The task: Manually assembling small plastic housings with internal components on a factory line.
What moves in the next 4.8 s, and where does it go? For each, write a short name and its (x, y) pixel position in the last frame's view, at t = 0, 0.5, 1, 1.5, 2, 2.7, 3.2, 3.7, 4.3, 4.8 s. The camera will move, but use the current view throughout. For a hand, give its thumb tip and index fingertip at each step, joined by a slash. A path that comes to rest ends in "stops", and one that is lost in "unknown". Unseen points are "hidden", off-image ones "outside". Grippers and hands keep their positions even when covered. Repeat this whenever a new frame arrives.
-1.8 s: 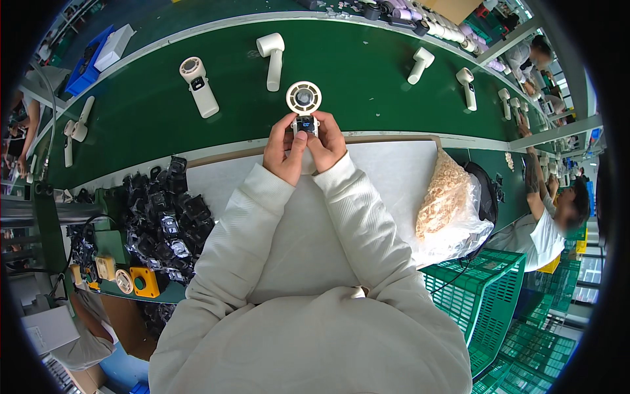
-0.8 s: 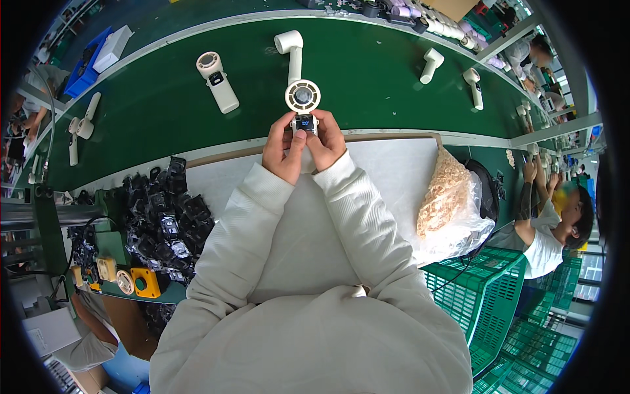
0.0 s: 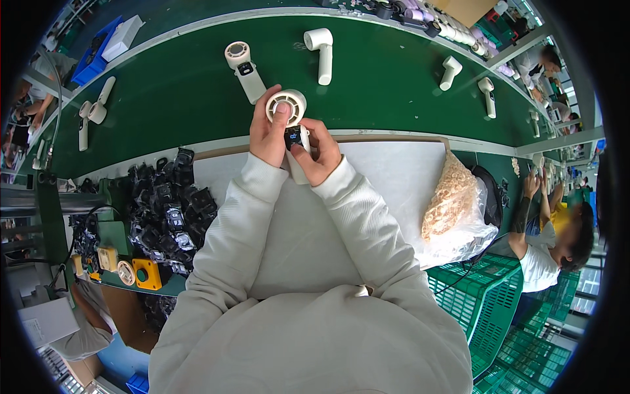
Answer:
white handheld fan: (292, 133) (290, 137) (292, 136) (289, 137) (280, 141) (274, 142) (302, 124) (250, 38) (241, 54) (251, 75)
white handheld fan: (101, 99) (101, 99) (101, 99) (101, 99) (101, 99) (101, 99) (101, 99) (101, 99) (101, 99) (144, 76)
left hand: (283, 106)/(279, 90) (282, 107)/(277, 93) (281, 106)/(278, 93) (279, 105)/(276, 93) (287, 106)/(282, 92) (286, 107)/(280, 93) (304, 126)/(293, 104) (246, 49)/(233, 49) (241, 48)/(233, 37) (154, 77)/(148, 79)
right hand: (297, 150)/(299, 126) (297, 152)/(296, 128) (298, 153)/(296, 128) (297, 154)/(295, 130) (301, 153)/(299, 129) (300, 153)/(298, 129) (302, 142)/(307, 110) (302, 139)/(308, 105) (311, 139)/(307, 116) (450, 230)/(446, 225)

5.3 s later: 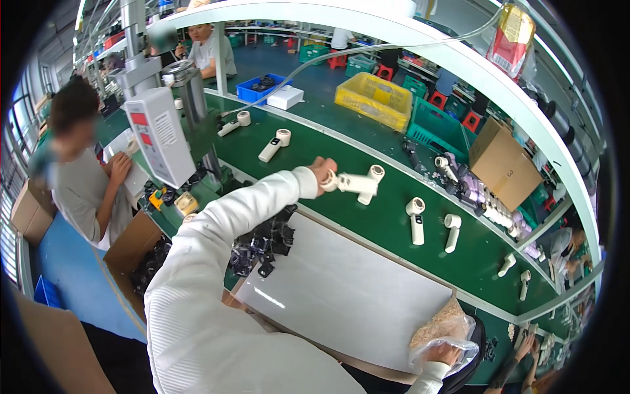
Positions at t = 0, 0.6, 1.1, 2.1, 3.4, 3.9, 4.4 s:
white handheld fan: (348, 182) (330, 278) (330, 278) (330, 278) (330, 278) (331, 273) (336, 274)
black plastic display cover: hidden hidden (285, 206) (307, 257) (322, 262) (329, 280) (332, 275)
left hand: (323, 189)/(332, 173) (304, 229)/(327, 224) (272, 215)/(279, 212) (308, 263)/(308, 256) (319, 269)/(327, 250) (324, 275)/(325, 258) (325, 272)/(322, 263)
right hand: (443, 343)/(447, 339) (439, 345)/(441, 342) (450, 357)/(454, 350) (327, 279)/(331, 271) (330, 273)/(330, 261) (335, 290)/(338, 293) (332, 279)/(336, 276)

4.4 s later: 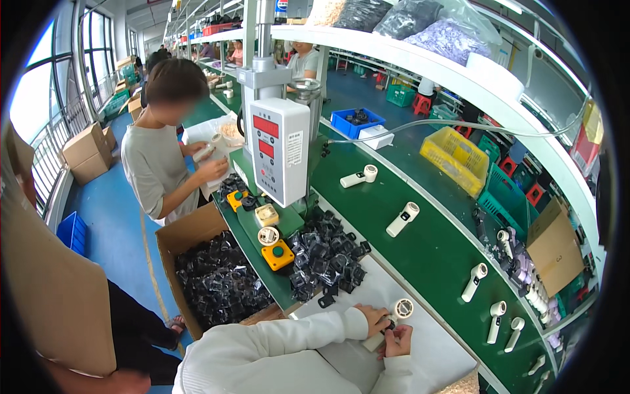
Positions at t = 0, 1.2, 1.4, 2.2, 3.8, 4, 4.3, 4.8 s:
white handheld fan: (390, 324) (411, 312) (414, 313) (427, 298) (445, 291) stops
black plastic display cover: (389, 326) (412, 312) (416, 309) (432, 298) (449, 292) stops
left hand: (384, 322)/(382, 312) (405, 318)/(411, 304) (408, 317)/(413, 306) (417, 303)/(422, 296) (411, 307)/(416, 303) stops
right hand: (389, 330)/(393, 328) (410, 321)/(416, 307) (412, 322)/(417, 309) (423, 309)/(428, 303) (445, 297)/(445, 294) (444, 297)/(445, 294) stops

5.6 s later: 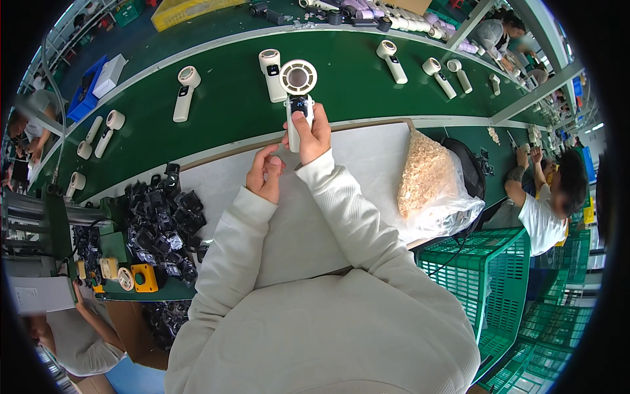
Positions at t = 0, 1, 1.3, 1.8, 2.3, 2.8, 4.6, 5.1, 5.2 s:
white handheld fan: (298, 105) (313, 105) (312, 105) (318, 103) (319, 103) (321, 102) (336, 99) stops
black plastic display cover: (298, 106) (313, 106) (312, 106) (317, 103) (319, 103) (320, 102) (336, 98) stops
left hand: (276, 161)/(277, 148) (276, 161)/(278, 149) (278, 163)/(280, 150) (283, 171)/(283, 151) stops
right hand: (299, 115)/(298, 113) (312, 114)/(313, 111) (309, 114)/(310, 112) (314, 113)/(315, 111) (315, 114)/(317, 109) (319, 111)/(322, 106) (335, 106)/(335, 102) stops

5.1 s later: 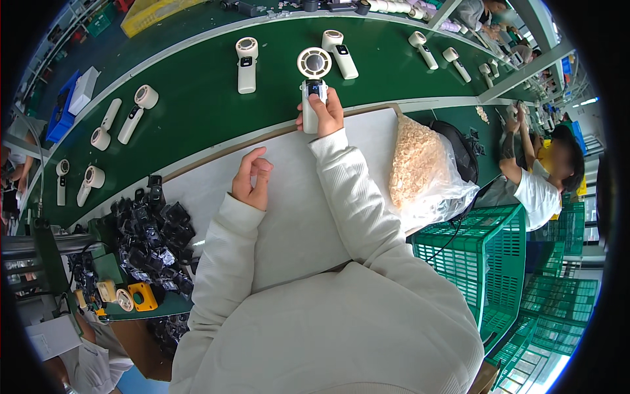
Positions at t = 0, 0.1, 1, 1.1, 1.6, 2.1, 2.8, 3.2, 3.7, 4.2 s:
white handheld fan: (314, 89) (314, 87) (342, 64) stops
white handheld fan: (105, 124) (105, 124) (105, 124) (110, 118) (152, 134) (240, 201) (240, 201) (240, 201) (240, 201) (238, 194)
black plastic display cover: (314, 89) (314, 87) (345, 60) stops
black plastic display cover: hidden hidden hidden hidden hidden hidden (149, 187) (215, 219) (238, 200) (239, 192)
left hand: (268, 172)/(266, 152) (268, 172)/(266, 152) (117, 122)/(104, 118) (121, 122)/(109, 118) (139, 136)/(146, 113) (179, 175)/(190, 155) (142, 202)/(141, 194) (215, 238)/(212, 226) (234, 214)/(227, 201) (236, 198)/(231, 194)
right hand: (316, 98)/(313, 93) (315, 95)/(313, 92) (450, 177)/(437, 163) (472, 206)/(462, 200) (434, 174)/(430, 167) (424, 183)/(424, 177) (263, 207)/(258, 205) (247, 204)/(241, 202) (252, 202)/(250, 199) (248, 195)/(244, 185)

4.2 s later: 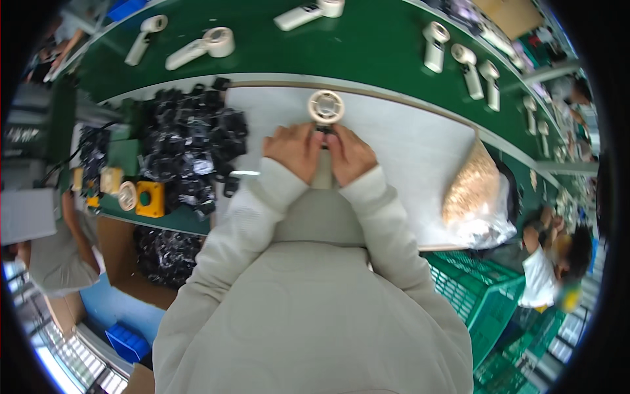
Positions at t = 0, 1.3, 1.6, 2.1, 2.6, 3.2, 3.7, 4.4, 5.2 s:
white handheld fan: (324, 135) (347, 119) (360, 109) (379, 93) (397, 61) (421, 58) (428, 64) (458, 74) (458, 74)
white handheld fan: (201, 47) (201, 47) (201, 47) (249, 42) (277, 49) (331, 145) (324, 144) (319, 140) (324, 151)
black plastic display cover: (324, 134) (345, 123) (357, 112) (375, 96) (396, 60) (422, 58) (429, 63) (460, 74) (460, 74)
left hand: (318, 138)/(311, 132) (333, 123)/(339, 107) (322, 114)/(324, 94) (235, 58)/(239, 30) (255, 67)/(268, 44) (331, 159)/(323, 138) (331, 162)/(321, 138) (335, 150)/(318, 131) (220, 133)/(223, 123)
right hand: (332, 141)/(333, 129) (345, 132)/(354, 110) unknown

